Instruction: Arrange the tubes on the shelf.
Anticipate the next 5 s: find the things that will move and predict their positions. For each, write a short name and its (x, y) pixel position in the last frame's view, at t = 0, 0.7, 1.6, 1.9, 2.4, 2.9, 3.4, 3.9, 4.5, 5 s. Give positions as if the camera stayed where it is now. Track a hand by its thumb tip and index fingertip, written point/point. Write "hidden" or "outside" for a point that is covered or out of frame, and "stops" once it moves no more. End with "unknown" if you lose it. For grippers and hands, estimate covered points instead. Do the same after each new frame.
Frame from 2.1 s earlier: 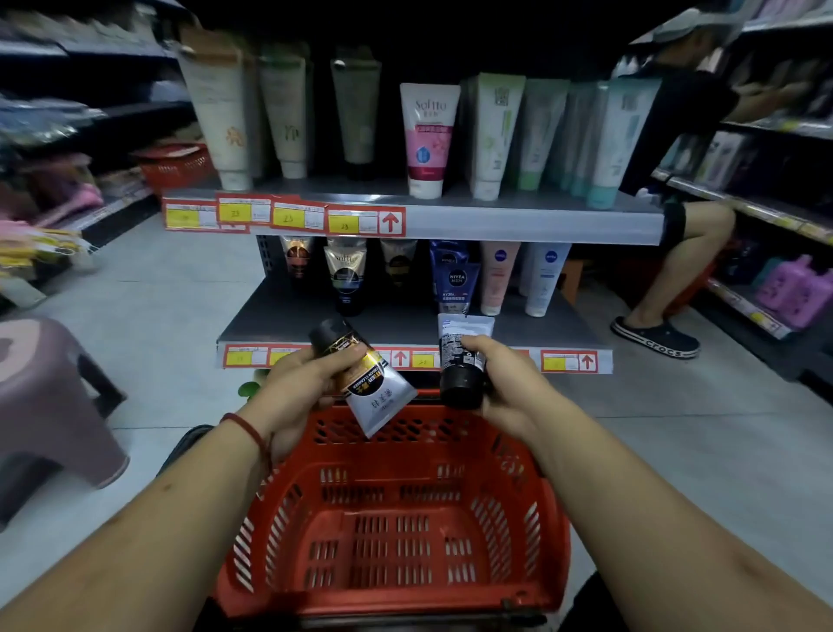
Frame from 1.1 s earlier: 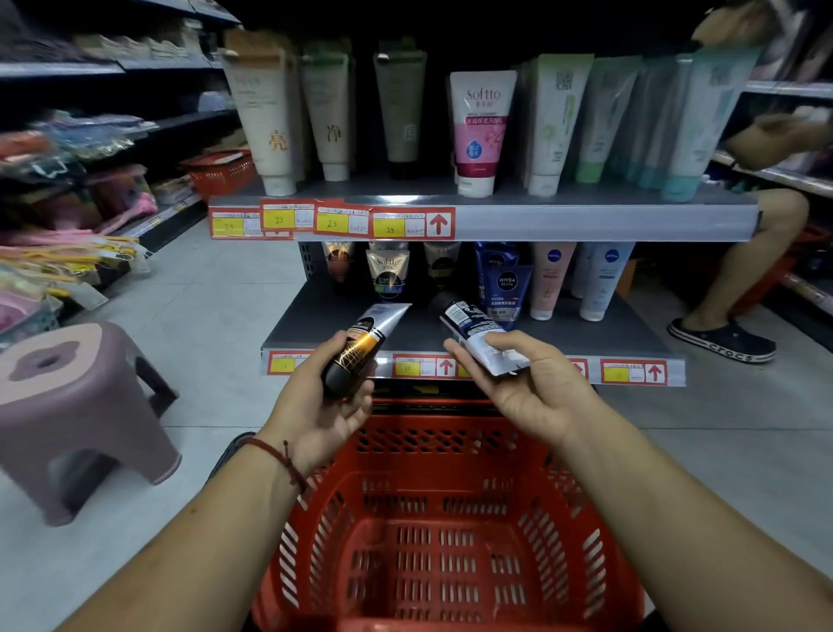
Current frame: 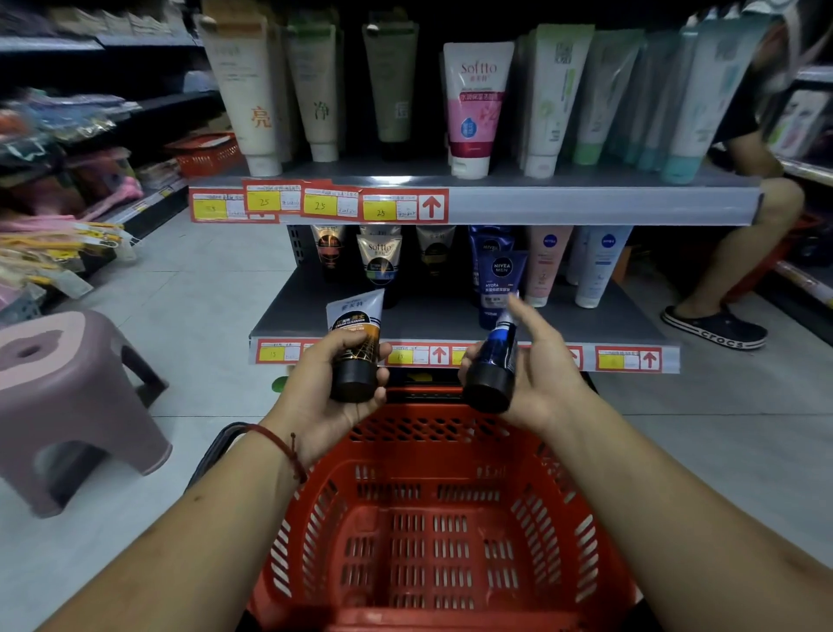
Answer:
silver and black Softto tube with orange label: (355, 340) (353, 314) (330, 295) (348, 293) (433, 292) (442, 270) (437, 268) stops
silver and black Softto tube with blue label: (496, 356) (455, 333) (363, 282) (359, 278) (359, 278) (359, 278) (359, 278) (359, 278) (366, 280) (368, 283)
left hand: (371, 334)/(389, 345) (367, 327)/(363, 323) (337, 308)/(328, 298) (355, 307)/(343, 292) (383, 327)/(374, 306) (376, 333)/(368, 312) (337, 299)/(340, 285) (330, 254)/(352, 257) (342, 249)/(368, 254) (330, 251)/(365, 266)
right hand: (496, 301)/(475, 329) (467, 319)/(464, 311) (386, 278)/(392, 265) (392, 267)/(399, 263) (427, 298)/(432, 282) (441, 283)/(443, 267) (427, 296)/(423, 288) (400, 267)/(387, 276) (406, 253)/(391, 258) (411, 256)/(394, 271)

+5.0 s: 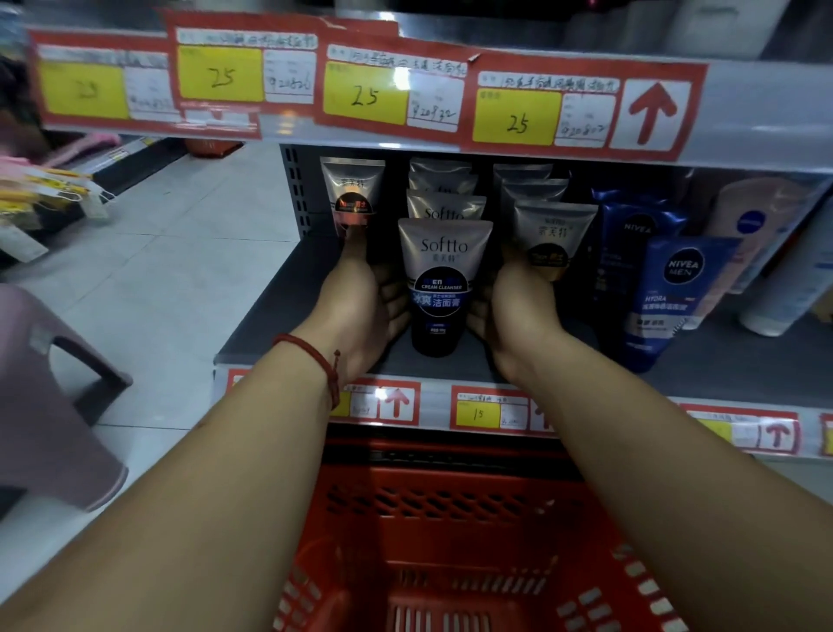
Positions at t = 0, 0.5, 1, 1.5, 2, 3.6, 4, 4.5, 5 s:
silver and black Softto tube with blue label: (441, 285) (440, 284) (442, 286) (440, 285) (435, 266) (432, 258) stops
left hand: (362, 219)/(414, 248) (363, 224)/(417, 244) (364, 219)/(411, 248) (370, 269)/(392, 275) (370, 318)/(403, 298) (489, 242)/(506, 247) unknown
right hand: (499, 235)/(461, 258) (493, 235)/(453, 254) (491, 238)/(456, 252) (520, 254)/(484, 289) (473, 322)/(459, 302) (577, 228)/(542, 248) (577, 225)/(545, 239) (564, 236)/(538, 253) (566, 330)/(552, 305)

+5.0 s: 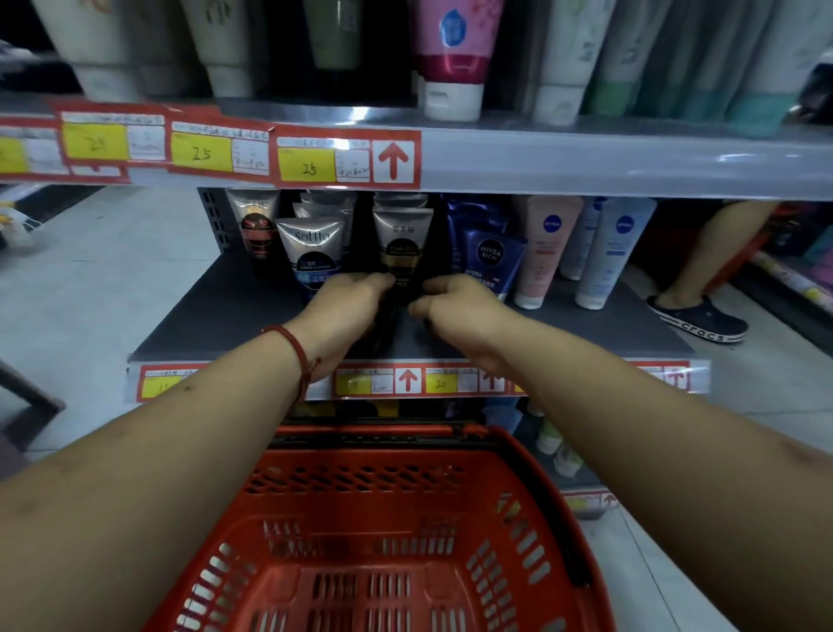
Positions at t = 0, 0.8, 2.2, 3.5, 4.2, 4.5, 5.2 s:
dark blue Nivea Men tube: (488, 263) (482, 277) (471, 270) stops
left hand: (398, 272)/(406, 289) (453, 308)/(454, 295) (441, 237)/(462, 244) (440, 246)/(458, 255) (428, 247)/(441, 266) (490, 272)/(498, 286) (550, 312)/(551, 286)
right hand: (404, 310)/(406, 294) (493, 304)/(498, 305) (497, 248)/(480, 249) (496, 257)/(475, 259) (514, 273)/(506, 279) (565, 297)/(557, 300) (549, 295)/(534, 283)

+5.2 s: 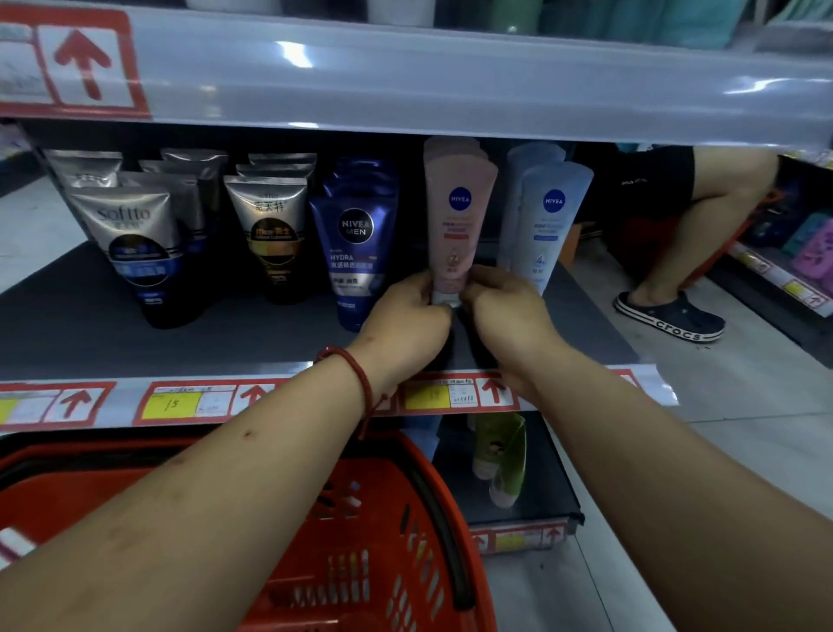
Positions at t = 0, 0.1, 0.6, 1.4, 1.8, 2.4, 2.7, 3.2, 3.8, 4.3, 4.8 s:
pink Nivea tube: (456, 227) (457, 226) (457, 227) (457, 220) (463, 220) (511, 219) stops
light blue Nivea tube: (545, 228) (545, 228) (545, 228) (545, 228) (545, 228) (545, 228) (545, 228) (544, 224) (539, 219) stops
left hand: (457, 312)/(465, 279) (454, 310)/(457, 273) (451, 299)/(448, 275) (450, 313)/(462, 274) (460, 313)/(463, 271) (486, 299)/(480, 277) (500, 326)/(484, 283) (524, 323)/(519, 271) (517, 316)/(512, 267) (515, 310)/(521, 264) (520, 312)/(513, 263)
right hand: (462, 290)/(444, 275) (466, 291)/(446, 280) (475, 275)/(454, 270) (466, 263)/(456, 266) (467, 263)/(451, 267) (569, 290)/(567, 280) (553, 304)/(548, 275) (541, 288)/(536, 265) (540, 282)/(529, 261) (536, 278)/(523, 259) (534, 278)/(524, 260)

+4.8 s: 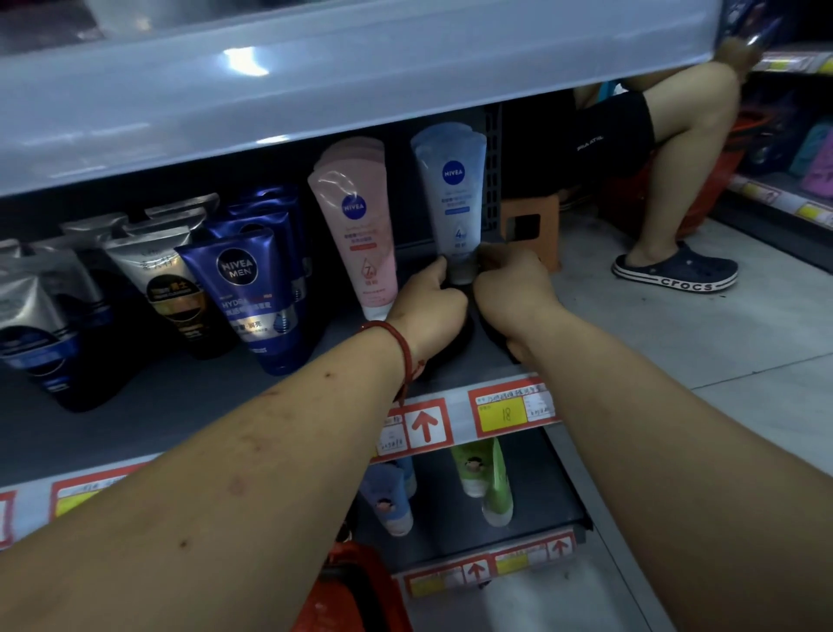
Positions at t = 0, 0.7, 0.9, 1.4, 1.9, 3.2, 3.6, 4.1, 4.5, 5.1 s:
left hand: (461, 315)/(454, 261) (429, 292)/(407, 251) (384, 208)/(391, 167) outside outside outside outside outside outside outside
right hand: (470, 274)/(458, 256) (515, 260)/(516, 206) (537, 188)/(516, 143) outside outside outside outside outside outside outside

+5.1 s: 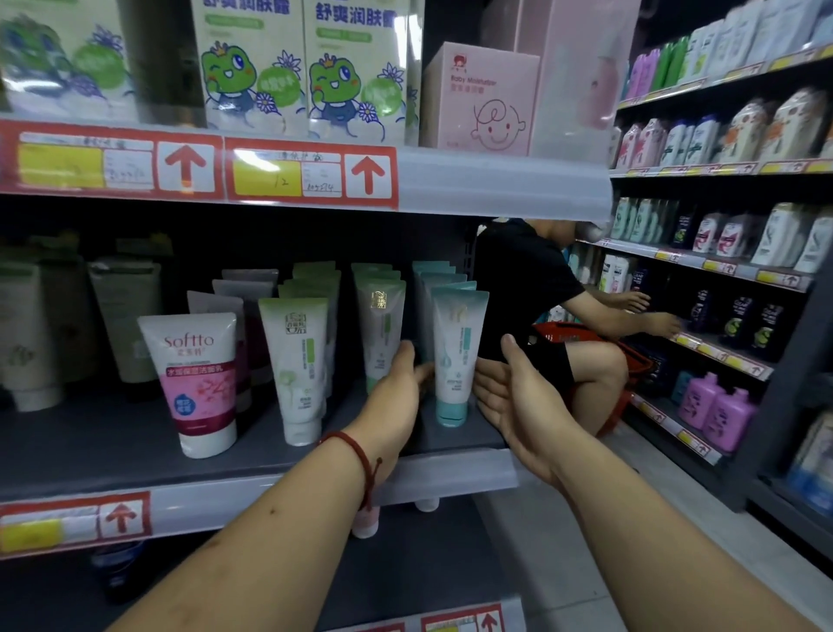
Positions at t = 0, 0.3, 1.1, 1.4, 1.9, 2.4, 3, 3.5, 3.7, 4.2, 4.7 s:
left hand: (413, 346)/(440, 362) (414, 341)/(431, 359) (417, 327)/(443, 346) (404, 326)/(425, 344) (400, 338)/(430, 369) (407, 336)/(429, 361) (417, 338)/(445, 371) (362, 346)/(375, 360) (357, 334)/(371, 343) (352, 328)/(371, 329) (350, 324)/(354, 328)
right hand: (498, 337)/(470, 361) (493, 341)/(466, 363) (481, 319)/(446, 340) (487, 321)/(453, 341) (496, 334)/(464, 362) (504, 331)/(467, 357) (502, 341)/(467, 366) (405, 350)/(385, 362) (393, 327)/(377, 352) (399, 321)/(378, 341) (396, 319)/(379, 337)

